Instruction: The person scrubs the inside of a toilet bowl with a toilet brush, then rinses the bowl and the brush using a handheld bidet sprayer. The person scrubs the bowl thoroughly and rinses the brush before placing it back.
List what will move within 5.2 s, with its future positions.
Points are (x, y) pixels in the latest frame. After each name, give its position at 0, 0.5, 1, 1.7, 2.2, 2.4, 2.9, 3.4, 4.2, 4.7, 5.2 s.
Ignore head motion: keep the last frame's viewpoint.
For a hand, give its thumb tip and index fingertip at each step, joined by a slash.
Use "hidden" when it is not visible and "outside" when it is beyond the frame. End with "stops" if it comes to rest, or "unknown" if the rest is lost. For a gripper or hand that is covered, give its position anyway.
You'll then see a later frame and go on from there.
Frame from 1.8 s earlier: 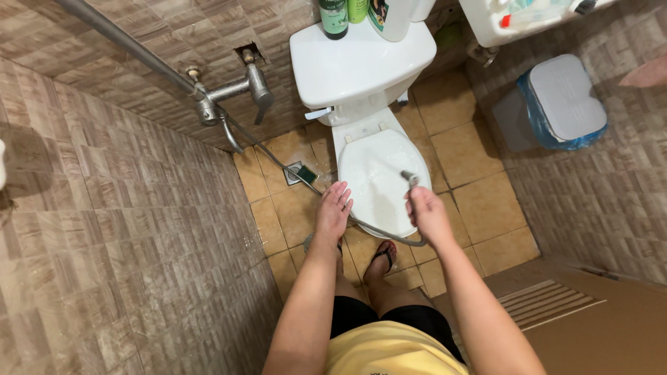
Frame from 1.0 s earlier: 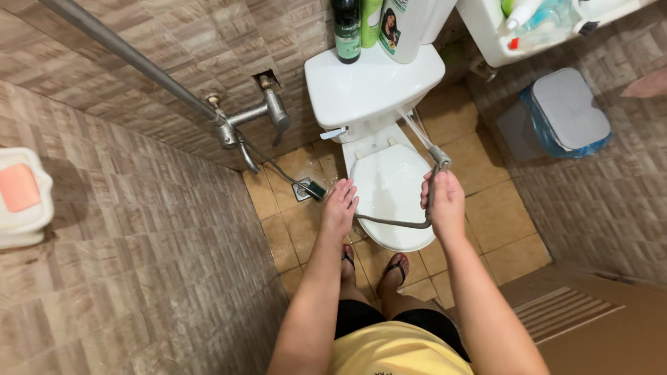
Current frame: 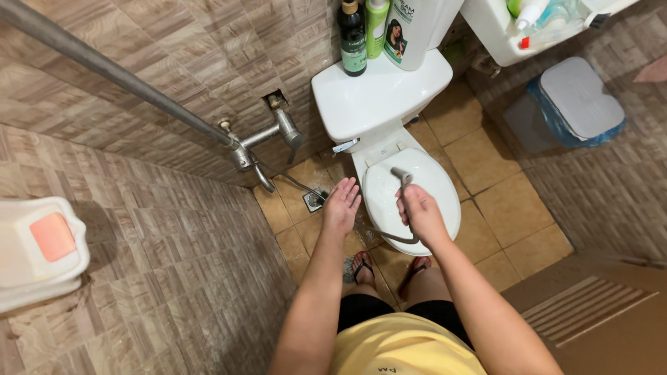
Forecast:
chrome bidet sprayer with hose: (404, 187) (458, 173) (519, 140) (512, 93) (508, 93) (503, 104) (500, 107) (443, 144) (334, 182) (311, 150) (316, 157)
left hand: (339, 186)/(345, 178) (369, 176)/(375, 171) (440, 158)/(445, 154) (463, 141)/(466, 137) (458, 146)/(461, 141) (456, 146)/(459, 143) (452, 150)/(455, 146) (439, 150)/(438, 149) (325, 185)/(341, 188) (303, 154)/(323, 160) (307, 159)/(328, 167)
right hand: (408, 187)/(398, 197) (474, 162)/(451, 171) (533, 131)/(513, 140) (524, 78)/(508, 87) (519, 78)/(504, 88) (513, 93)/(498, 103) (509, 94)/(494, 106) (448, 142)/(439, 151) (382, 165)/(381, 168) (384, 156)/(380, 162) (382, 154)/(378, 162)

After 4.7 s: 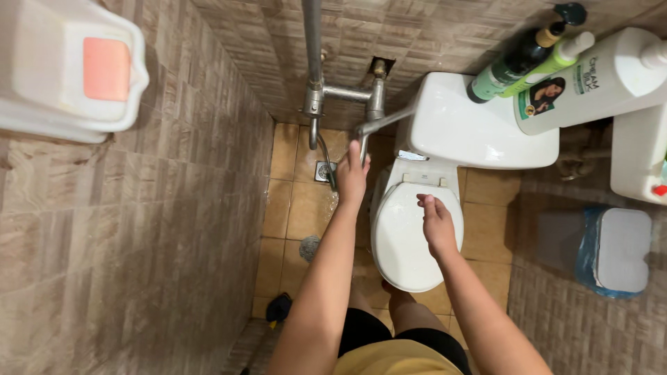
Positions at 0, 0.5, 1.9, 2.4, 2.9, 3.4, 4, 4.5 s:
chrome bidet sprayer with hose: (363, 144) (363, 153) (335, 167) (337, 184) (358, 188) (359, 179) stops
chrome toilet flush lever: (412, 155) (412, 155) (412, 155) (412, 155) (408, 147) (410, 141) stops
left hand: (353, 143)/(367, 161) (353, 151)/(367, 171) (326, 167)/(342, 185) (327, 182)/(341, 190) (346, 187)/(361, 202) (345, 179)/(359, 194) stops
right hand: (428, 197)/(417, 198) (427, 194)/(415, 195) (416, 199)/(406, 201) (411, 194)/(400, 195) (396, 146)/(412, 153) (397, 144)/(421, 145) stops

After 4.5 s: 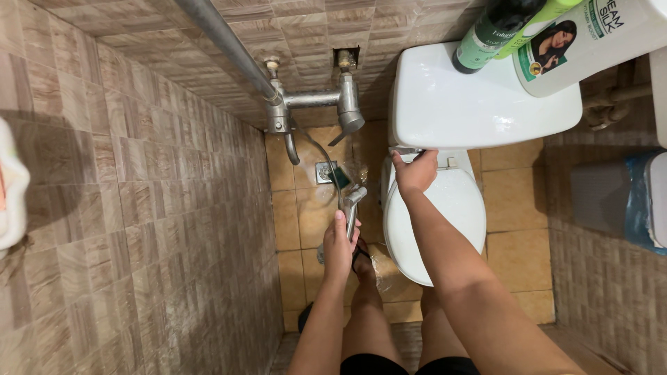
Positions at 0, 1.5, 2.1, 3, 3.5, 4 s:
chrome bidet sprayer with hose: (352, 207) (451, 232) (550, 277) (661, 226) (625, 209) (617, 228)
chrome toilet flush lever: (407, 153) (406, 191) stops
left hand: (336, 212)/(357, 224) (448, 237)/(436, 240) (457, 314)/(454, 307) (640, 333)/(631, 325) (624, 328)/(611, 322) (624, 359)/(607, 351)
right hand: (393, 154)/(420, 151) (463, 228)/(435, 228) (567, 271)/(543, 275) outside/(651, 229) (640, 201)/(617, 211) (630, 220)/(612, 230)

